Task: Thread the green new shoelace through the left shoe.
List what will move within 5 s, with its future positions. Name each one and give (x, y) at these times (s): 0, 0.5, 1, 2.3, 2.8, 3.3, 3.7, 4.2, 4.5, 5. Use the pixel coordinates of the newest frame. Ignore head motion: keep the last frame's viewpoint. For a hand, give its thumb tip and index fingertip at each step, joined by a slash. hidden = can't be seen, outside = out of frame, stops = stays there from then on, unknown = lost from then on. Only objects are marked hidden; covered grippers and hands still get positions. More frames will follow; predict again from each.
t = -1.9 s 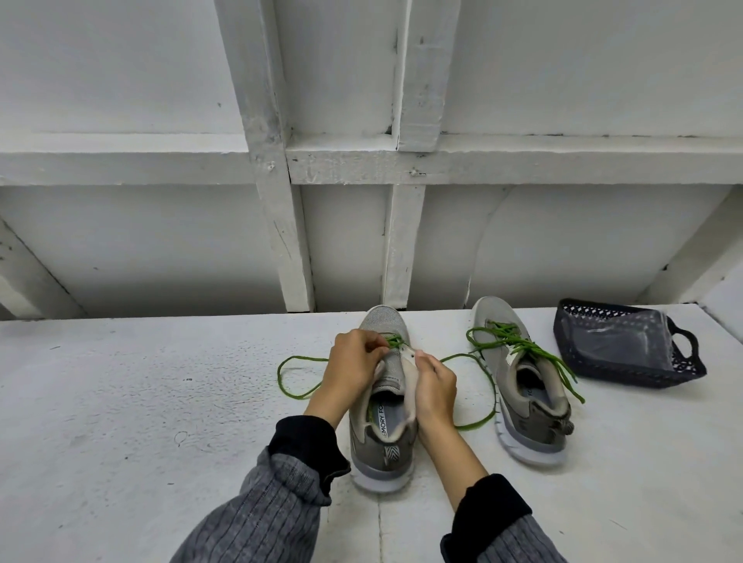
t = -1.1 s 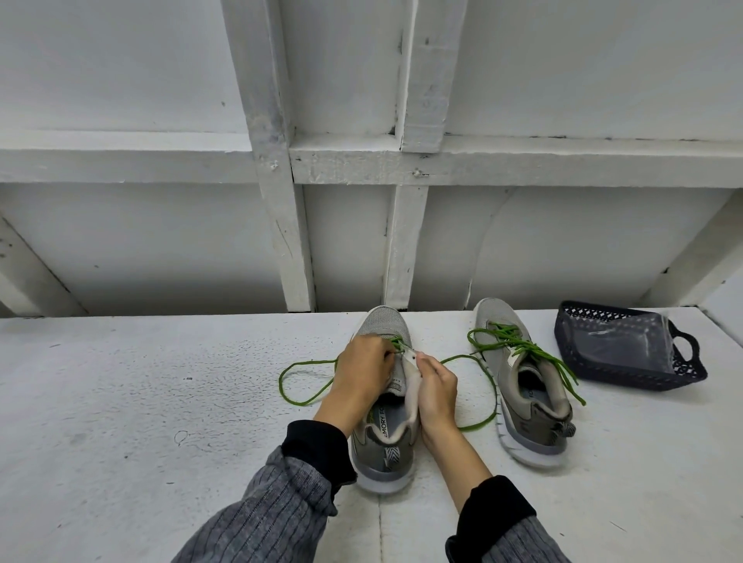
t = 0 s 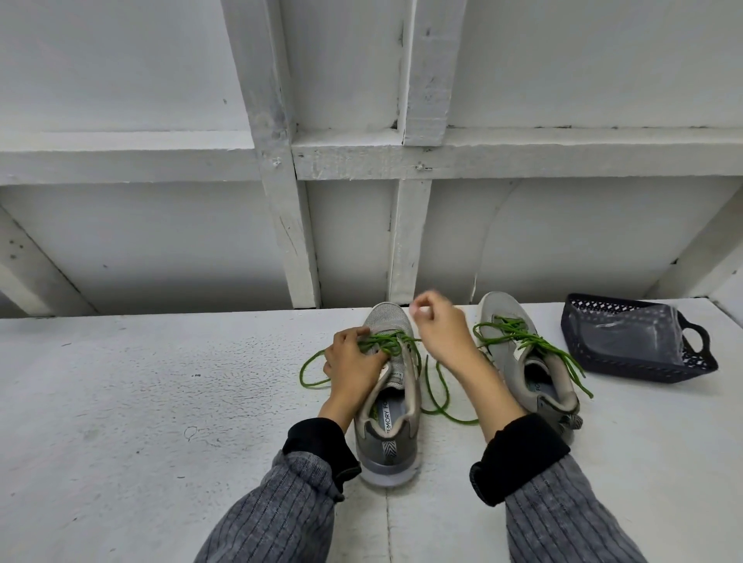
green shoelace: (389, 341) (392, 339) (390, 339) (391, 337) (392, 338) (390, 337) (388, 336) (374, 337) (367, 339) (366, 340)
left hand: (383, 349)/(370, 329) (384, 344)/(370, 330) (383, 345)/(370, 332) (372, 338)/(363, 329) (370, 338)/(368, 334) (377, 338)/(372, 335) (369, 340)/(364, 337) (357, 346)/(357, 356) (354, 349)/(360, 355) (360, 342)/(362, 354)
right hand: (414, 305)/(411, 310) (442, 253)/(435, 253) (412, 346)/(415, 352) (422, 337)/(418, 347) (416, 375)/(419, 386) (424, 349)/(434, 352) (431, 330)/(433, 344) (385, 335)/(381, 336) (378, 341)/(374, 348) (375, 340)/(375, 341)

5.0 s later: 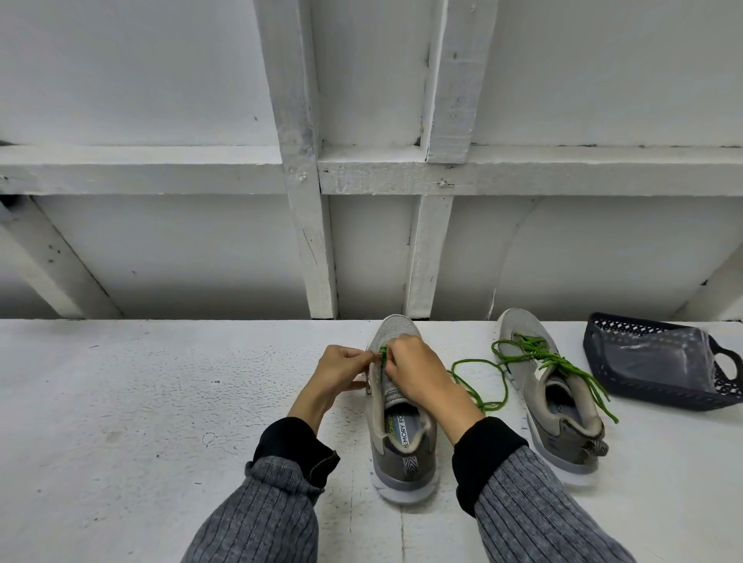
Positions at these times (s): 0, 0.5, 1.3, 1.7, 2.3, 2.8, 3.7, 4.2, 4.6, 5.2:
green shoelace: (383, 353) (391, 350) (401, 351) stops
left hand: (377, 354)/(378, 367) (374, 354)/(376, 358) (375, 352)/(377, 357) (294, 326)/(302, 327) (369, 343)/(370, 353) (372, 346)/(375, 349) (372, 353)/(372, 366) (346, 347)/(357, 363) (328, 349)/(326, 343) (374, 333)/(377, 339)
right hand: (392, 353)/(392, 355) (399, 350)/(406, 341) (410, 363)/(425, 363) (411, 363)/(424, 364) (412, 363)/(424, 365) (412, 364)/(423, 365) (422, 360)/(419, 365) (424, 347)/(419, 355) (417, 356)/(415, 359) (402, 359)/(418, 364)

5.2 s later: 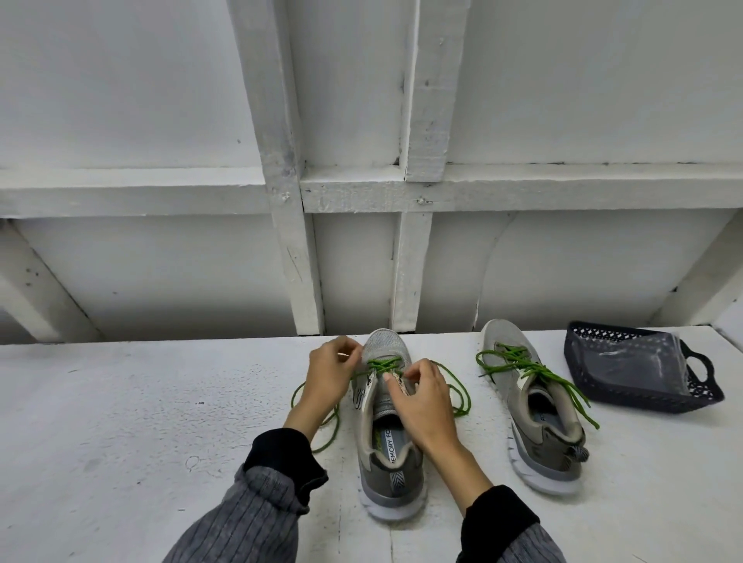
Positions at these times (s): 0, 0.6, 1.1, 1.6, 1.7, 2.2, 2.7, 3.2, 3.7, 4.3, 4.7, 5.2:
green shoelace: (384, 366) (397, 363) (396, 363) (392, 364) (390, 363) (390, 365) (379, 357) (372, 353) stops
gray sneaker: (388, 425) (392, 427) (390, 427) (390, 425) (389, 425) (389, 426) (383, 414) (378, 407) stops
left hand: (360, 347)/(363, 353) (398, 372)/(396, 375) (403, 375)/(390, 371) (404, 371)/(386, 378) (400, 370)/(386, 379) (388, 366)/(386, 379) (359, 377)/(370, 345) (362, 380)/(355, 348) (362, 383)/(353, 352) (361, 384)/(363, 358) stops
right hand: (388, 373)/(403, 377) (424, 377)/(422, 403) (418, 374)/(404, 371) (413, 364)/(409, 369) (421, 351)/(415, 354) (412, 370)/(408, 376) (411, 360)/(408, 373) (458, 299)/(452, 311) (401, 345)/(397, 353) (425, 333)/(425, 345) (402, 355)/(404, 373) (425, 408)/(415, 418)

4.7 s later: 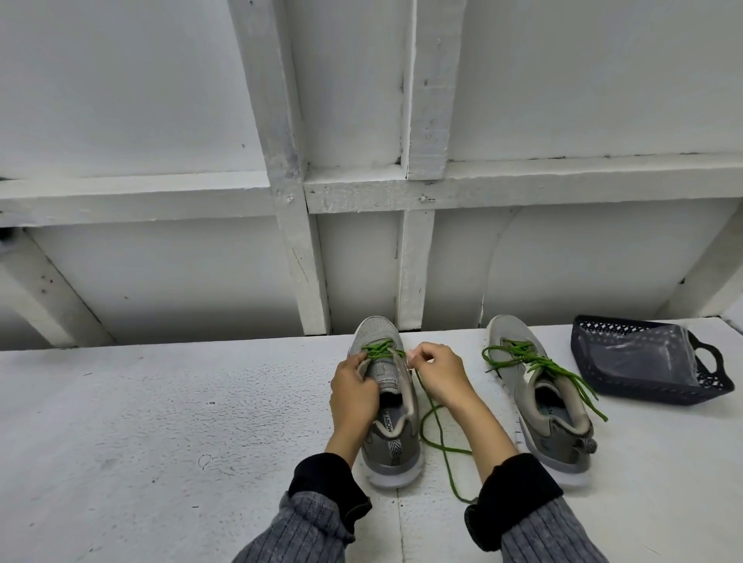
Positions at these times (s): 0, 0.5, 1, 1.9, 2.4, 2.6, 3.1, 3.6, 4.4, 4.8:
left hand: (369, 381)/(372, 354) (365, 383)/(366, 354) (365, 379)/(366, 351) (363, 357)/(365, 362) (354, 374)/(360, 366) (354, 373)/(360, 366) (355, 370)/(361, 361) (338, 350)/(344, 355) (358, 350)/(363, 361) (281, 330)/(282, 335)
right hand: (409, 352)/(410, 369) (432, 404)/(422, 413) (453, 370)/(447, 371) (385, 344)/(381, 340) (366, 357)/(367, 356) (365, 358)/(366, 358) (366, 357)/(374, 348) (380, 371)/(388, 339) (391, 365)/(404, 364) (392, 365)/(404, 364)

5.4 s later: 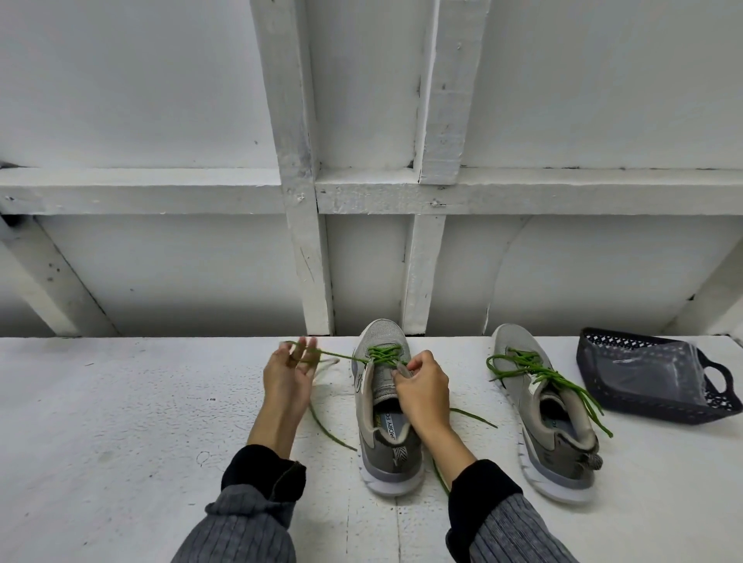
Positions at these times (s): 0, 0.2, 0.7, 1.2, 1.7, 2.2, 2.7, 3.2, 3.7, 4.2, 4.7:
green shoelace: (384, 354) (384, 355) (384, 354) (381, 354) (381, 355) (390, 355) (331, 373) (331, 373) (333, 370) (389, 358) (387, 358)
left hand: (290, 345)/(296, 346) (313, 340)/(318, 344) (359, 365)/(362, 372) (341, 379)/(331, 359) (345, 437)/(343, 438) (375, 352)/(381, 355) (399, 362)/(396, 360) (397, 358)/(396, 358) (400, 367)/(399, 362) (387, 367)/(371, 351) (384, 367)/(372, 351)
right hand: (396, 370)/(408, 369) (394, 368)/(408, 368) (410, 367)/(405, 368) (397, 350)/(398, 353) (392, 365)/(397, 363) (402, 368)/(401, 374) (414, 373)/(406, 373) (417, 364)/(405, 367) (420, 358)/(415, 363) (448, 285)/(440, 292) (420, 324)/(412, 336)

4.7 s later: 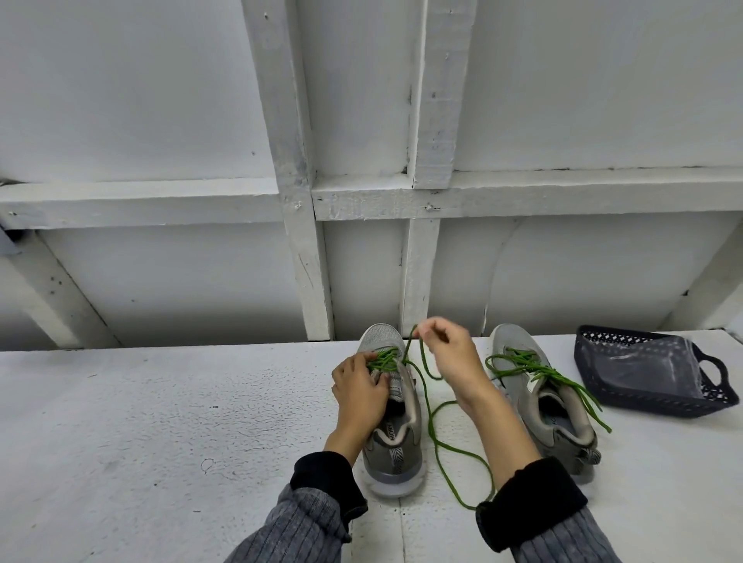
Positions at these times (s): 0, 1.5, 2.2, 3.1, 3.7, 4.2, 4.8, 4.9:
left hand: (384, 369)/(372, 354) (374, 374)/(379, 357) (374, 373)/(380, 357) (373, 373)/(380, 358) (377, 371)/(364, 360) (355, 380)/(361, 380) stops
right hand: (418, 326)/(410, 338) (434, 401)/(433, 416) (482, 413)/(475, 389) (453, 367)/(480, 379) (437, 343)/(428, 332) (382, 363)/(377, 362) (375, 363)/(372, 360) (376, 361)/(374, 358)

